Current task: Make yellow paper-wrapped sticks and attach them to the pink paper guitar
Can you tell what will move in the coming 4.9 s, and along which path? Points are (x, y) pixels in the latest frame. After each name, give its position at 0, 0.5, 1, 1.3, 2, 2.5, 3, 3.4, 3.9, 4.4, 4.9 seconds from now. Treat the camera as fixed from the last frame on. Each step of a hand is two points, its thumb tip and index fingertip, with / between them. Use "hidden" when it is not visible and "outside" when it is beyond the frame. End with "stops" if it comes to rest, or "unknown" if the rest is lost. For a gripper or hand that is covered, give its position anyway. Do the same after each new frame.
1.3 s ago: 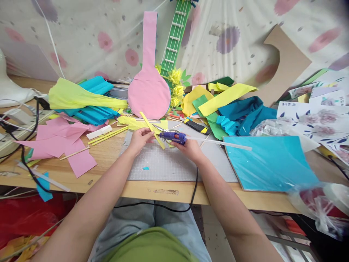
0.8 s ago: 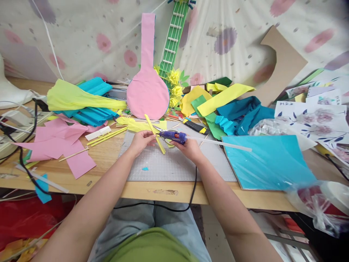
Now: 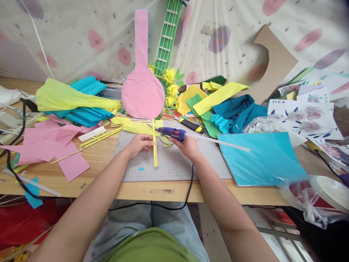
blue hot glue gun: (174, 133) (178, 131) (179, 131) (178, 133) (184, 126) (189, 125) (188, 128) stops
yellow paper-wrapped stick: (155, 143) (155, 146) (155, 146) (154, 146) (153, 139) (137, 124) (140, 126) (137, 125) stops
left hand: (156, 144)/(155, 143) (155, 147)/(155, 147) (155, 148)/(154, 148) (155, 147)/(154, 147) (152, 140)/(152, 138) (140, 125)/(137, 125) (143, 128)/(140, 127) (142, 128)/(139, 128) (142, 127)/(138, 128) (140, 127)/(137, 128) (138, 126)/(134, 128)
right hand: (170, 138)/(171, 135) (173, 136)/(175, 132) (174, 136)/(176, 134) (174, 138)/(175, 134) (179, 130)/(183, 133) (184, 130)/(192, 128) (159, 140)/(162, 130) (150, 134)/(154, 133) (153, 134)/(155, 131) (155, 135)/(155, 129) (153, 136)/(152, 127)

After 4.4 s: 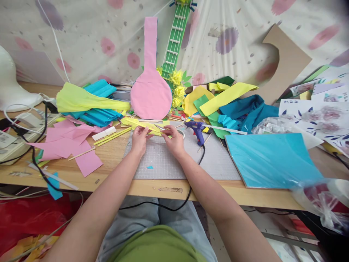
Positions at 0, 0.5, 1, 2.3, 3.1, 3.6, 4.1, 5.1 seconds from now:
left hand: (149, 127)/(146, 127) (147, 126)/(143, 128) (145, 125)/(140, 128) (154, 128)/(150, 134) (157, 129)/(152, 139) (159, 134)/(158, 138) (149, 126)/(148, 131) (154, 131)/(153, 132)
right hand: (164, 135)/(163, 129) (161, 136)/(160, 127) (158, 137)/(156, 133) (156, 141)/(159, 143) (159, 139)/(161, 142) (160, 139)/(162, 143) (161, 141)/(163, 144) (160, 141)/(159, 142)

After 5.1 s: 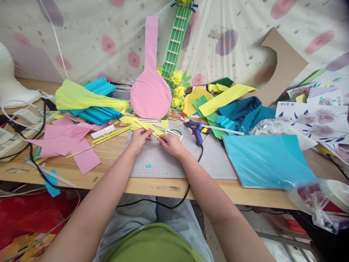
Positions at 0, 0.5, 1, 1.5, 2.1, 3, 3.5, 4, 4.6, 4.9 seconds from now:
yellow paper-wrapped stick: (148, 130) (148, 129) (148, 130) (148, 131) (149, 131) (149, 130) (148, 131) (151, 131) (163, 145) (163, 145)
left hand: (153, 130)/(152, 131) (153, 129)/(151, 133) (157, 132)/(155, 137) (151, 128)/(150, 133) (154, 130)/(150, 129) (141, 122)/(149, 127) (142, 122)/(146, 128) (150, 128)/(150, 128) (158, 133)/(159, 131) (159, 134)/(160, 130)

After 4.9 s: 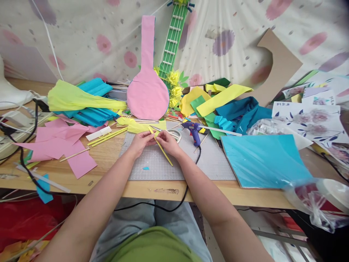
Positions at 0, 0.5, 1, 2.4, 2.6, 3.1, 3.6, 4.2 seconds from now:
blue hot glue gun: (193, 129) (193, 129) (192, 129) (172, 136) (172, 136) (171, 136) (173, 134) (175, 132)
yellow paper-wrapped stick: (161, 146) (160, 147) (152, 145) (147, 148) (147, 147) (147, 148) stops
right hand: (156, 137)/(158, 138) (158, 137)/(158, 138) (194, 136)/(203, 138) (170, 143)/(173, 145) (169, 143)/(172, 146) (169, 143)/(173, 145) (170, 141)/(172, 142) (172, 138)/(175, 141)

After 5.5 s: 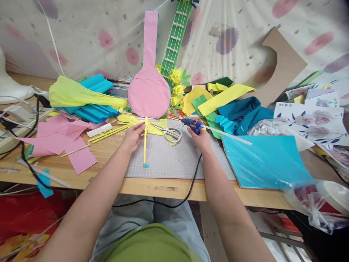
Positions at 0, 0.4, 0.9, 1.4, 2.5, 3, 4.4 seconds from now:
yellow paper-wrapped stick: (146, 140) (150, 135) (148, 132) (151, 129) (148, 130) stops
left hand: (147, 125)/(147, 124) (143, 125)/(142, 124) (144, 123)/(141, 125) (152, 124)/(151, 129) (149, 125)/(145, 131) (144, 123)/(147, 126) (143, 123)/(143, 125)
right hand: (188, 129)/(192, 132) (194, 133)/(205, 131) (158, 142)/(161, 139) (160, 139)/(161, 140) (161, 140)/(160, 143) (163, 140)/(163, 145) (161, 141)/(161, 146)

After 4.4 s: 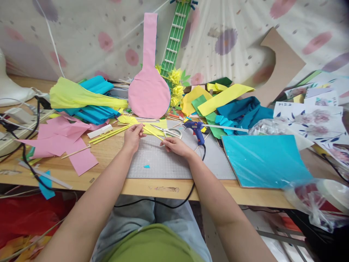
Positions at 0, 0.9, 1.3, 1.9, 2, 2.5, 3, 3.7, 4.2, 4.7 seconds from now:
yellow paper-wrapped stick: (147, 130) (152, 132) (161, 131) (158, 129) (155, 126) (114, 118) (115, 132) stops
left hand: (143, 124)/(144, 126) (143, 124)/(141, 128) (135, 121)/(135, 129) (161, 129)/(152, 128) (159, 127)/(149, 126) (118, 122)/(116, 109) (117, 128)/(117, 123) (137, 118)/(138, 119) (130, 124)/(132, 124) unknown
right hand: (162, 142)/(162, 147) (164, 141)/(162, 146) (168, 137)/(166, 141) (163, 139)/(160, 144) (163, 140)/(160, 144) (164, 141)/(163, 143) (167, 135)/(170, 137) (168, 138)/(170, 134) (173, 138)/(174, 134) (173, 138)/(175, 135)

